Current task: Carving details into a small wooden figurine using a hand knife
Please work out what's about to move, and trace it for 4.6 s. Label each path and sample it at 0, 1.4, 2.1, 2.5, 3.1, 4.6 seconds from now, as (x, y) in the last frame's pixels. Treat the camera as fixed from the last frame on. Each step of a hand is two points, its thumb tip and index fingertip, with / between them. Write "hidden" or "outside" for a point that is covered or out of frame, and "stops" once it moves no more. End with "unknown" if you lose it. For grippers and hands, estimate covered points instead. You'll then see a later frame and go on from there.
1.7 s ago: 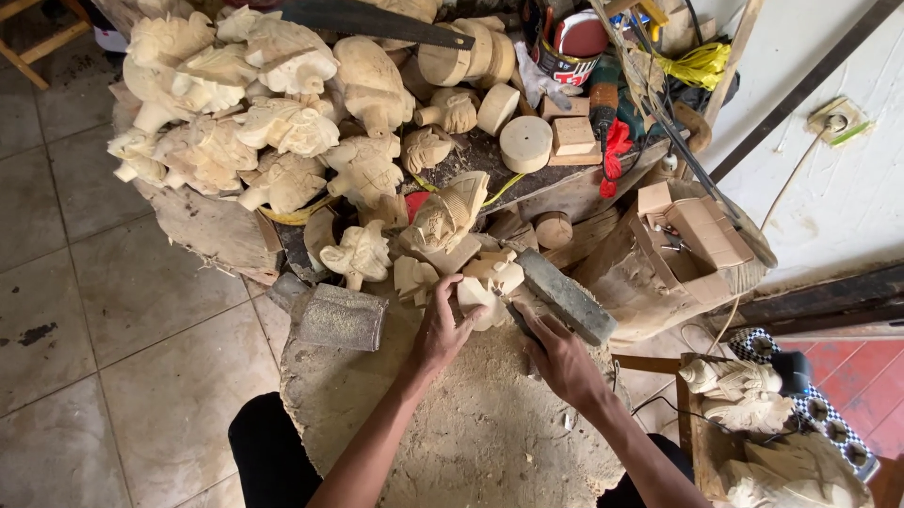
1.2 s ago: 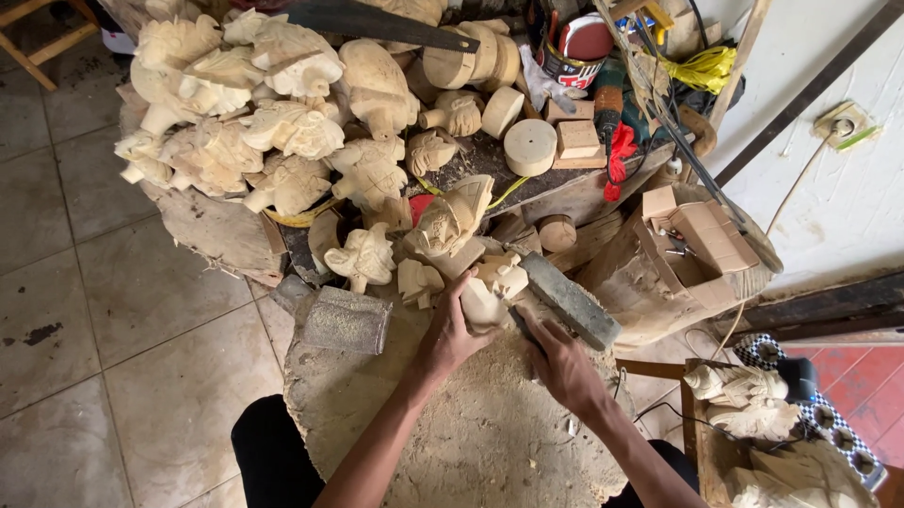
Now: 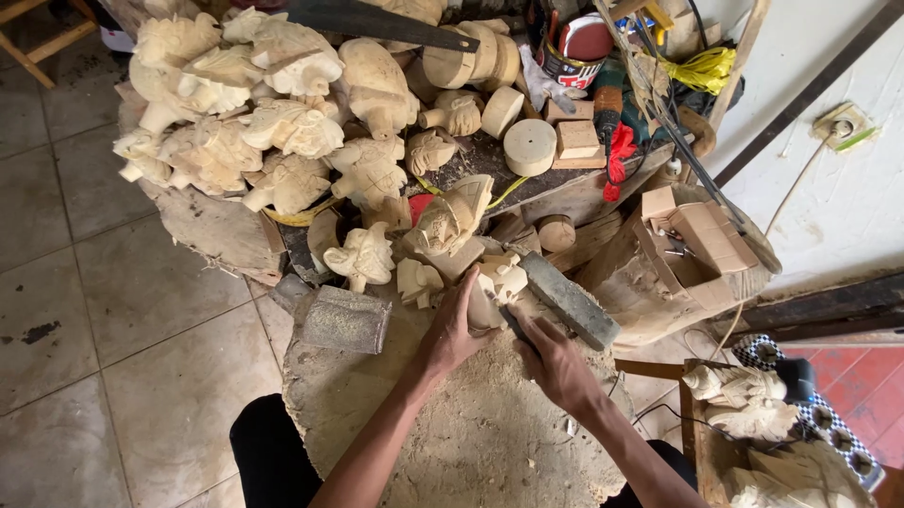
left hand: (501, 333)/(479, 266) (499, 328)/(465, 269) (494, 332)/(482, 274) (496, 334)/(483, 275) (487, 328)/(479, 279) (494, 328)/(471, 283)

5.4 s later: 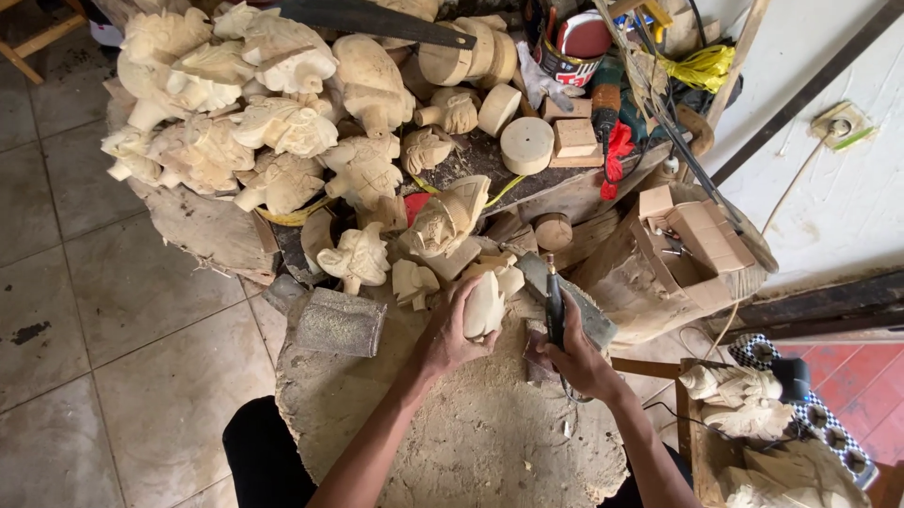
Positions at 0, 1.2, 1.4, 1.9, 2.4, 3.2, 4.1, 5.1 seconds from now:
pale pointed wooden figurine head: (483, 305) (484, 305) (485, 306) (521, 301) (557, 282) (561, 282) (550, 274) (571, 292)
black rotary carving tool: (555, 313) (554, 319) (553, 333) (612, 337) stops
left hand: (493, 339)/(480, 278) (494, 339)/(483, 276) (498, 334)/(477, 277) (528, 337)/(515, 272) (570, 305)/(553, 252) (540, 312)/(553, 261) (482, 341)/(475, 285) (463, 339)/(424, 283)
right hand: (552, 353)/(558, 294) (550, 356)/(561, 285) (556, 355)/(558, 318) (547, 352)/(548, 294) (553, 328)/(581, 268) (556, 322)/(584, 272) (519, 335)/(543, 276) (442, 305)/(434, 291)

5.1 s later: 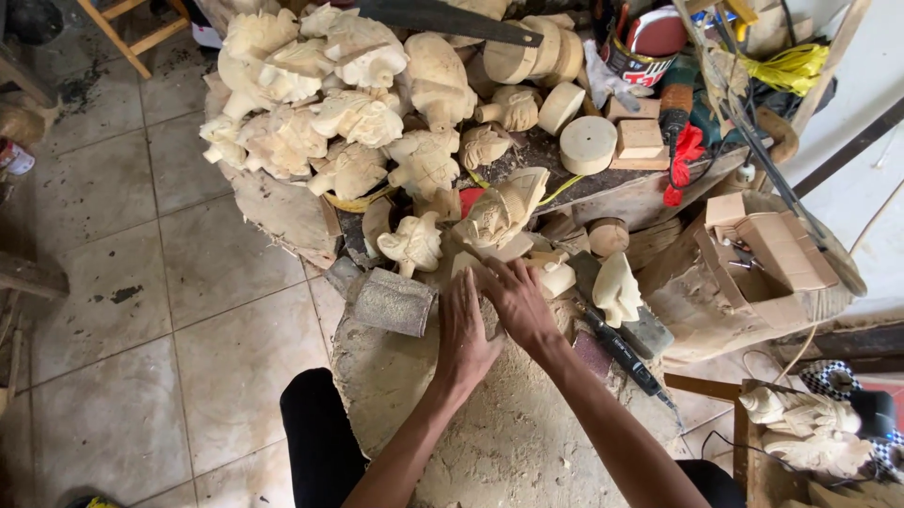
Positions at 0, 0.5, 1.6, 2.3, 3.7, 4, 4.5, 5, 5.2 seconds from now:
small rough-cut wooden figurine: (470, 278) (538, 323) (539, 330) (535, 330) (531, 328) stops
black rotary carving tool: (621, 353) (621, 353) (633, 385) (627, 394) (599, 397) (604, 399) (601, 398) (603, 406) (605, 417)
left hand: (505, 325)/(470, 268) (543, 363)/(532, 292) (544, 358)/(532, 298) (545, 360)/(535, 305) (540, 357)/(529, 307) (542, 350)/(532, 298) (541, 352)/(532, 303) (536, 351)/(528, 299) (533, 353)/(521, 298)
right hand: (486, 291)/(479, 277) (546, 347)/(550, 317) (595, 408)/(604, 356) (590, 378)/(597, 348) (570, 374)/(566, 341) (571, 373)/(568, 342) (570, 375)/(563, 357) (575, 374)/(569, 345) (573, 372)/(566, 339)

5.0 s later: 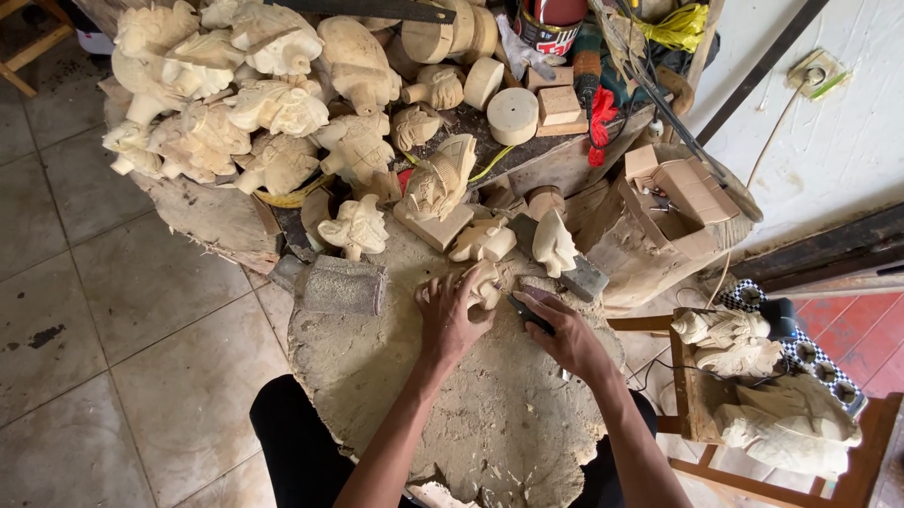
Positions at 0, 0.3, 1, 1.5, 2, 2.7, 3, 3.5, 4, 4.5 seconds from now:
black rotary carving tool: (534, 316) (533, 322) (526, 308) (526, 299) (523, 302) (523, 306) (526, 302) (531, 301) (527, 300) (522, 301)
left hand: (491, 315)/(476, 267) (488, 317)/(469, 266) (480, 312)/(473, 264) (487, 305)/(473, 270) (488, 309)/(474, 267) (481, 307)/(469, 268) (481, 307)/(472, 269) (476, 301)/(478, 272) (473, 298)/(481, 272) (468, 296)/(479, 271)
right hand: (527, 327)/(518, 302) (526, 326)/(515, 298) (525, 320)/(511, 292) (522, 310)/(514, 285) (517, 316)/(512, 284) (519, 316)/(514, 288) (522, 310)/(519, 283) (527, 308)/(524, 282) (524, 309)/(521, 284) (519, 309)/(516, 283)

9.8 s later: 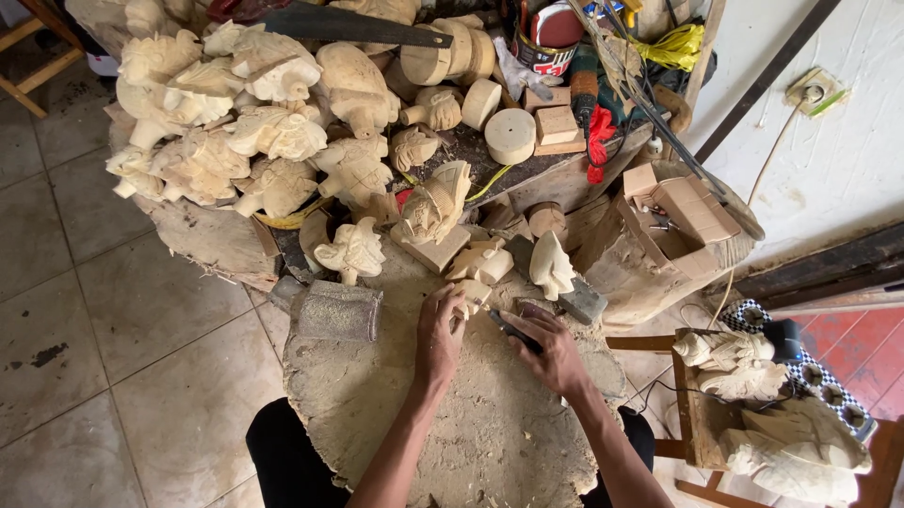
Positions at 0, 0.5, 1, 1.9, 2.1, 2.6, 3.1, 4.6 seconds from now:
left hand: (466, 322)/(464, 298) (466, 320)/(464, 298) (491, 322)/(466, 296) (482, 323)/(457, 284) (481, 324)/(453, 285) (482, 325)/(454, 284) (481, 320)/(451, 282) (474, 315)/(446, 281)
right hand: (513, 341)/(503, 315) (515, 337)/(505, 312) (515, 330)/(505, 306) (503, 324)/(494, 301) (501, 328)/(491, 308) (499, 331)/(488, 313) (499, 333)/(489, 313) (506, 316)/(499, 297)

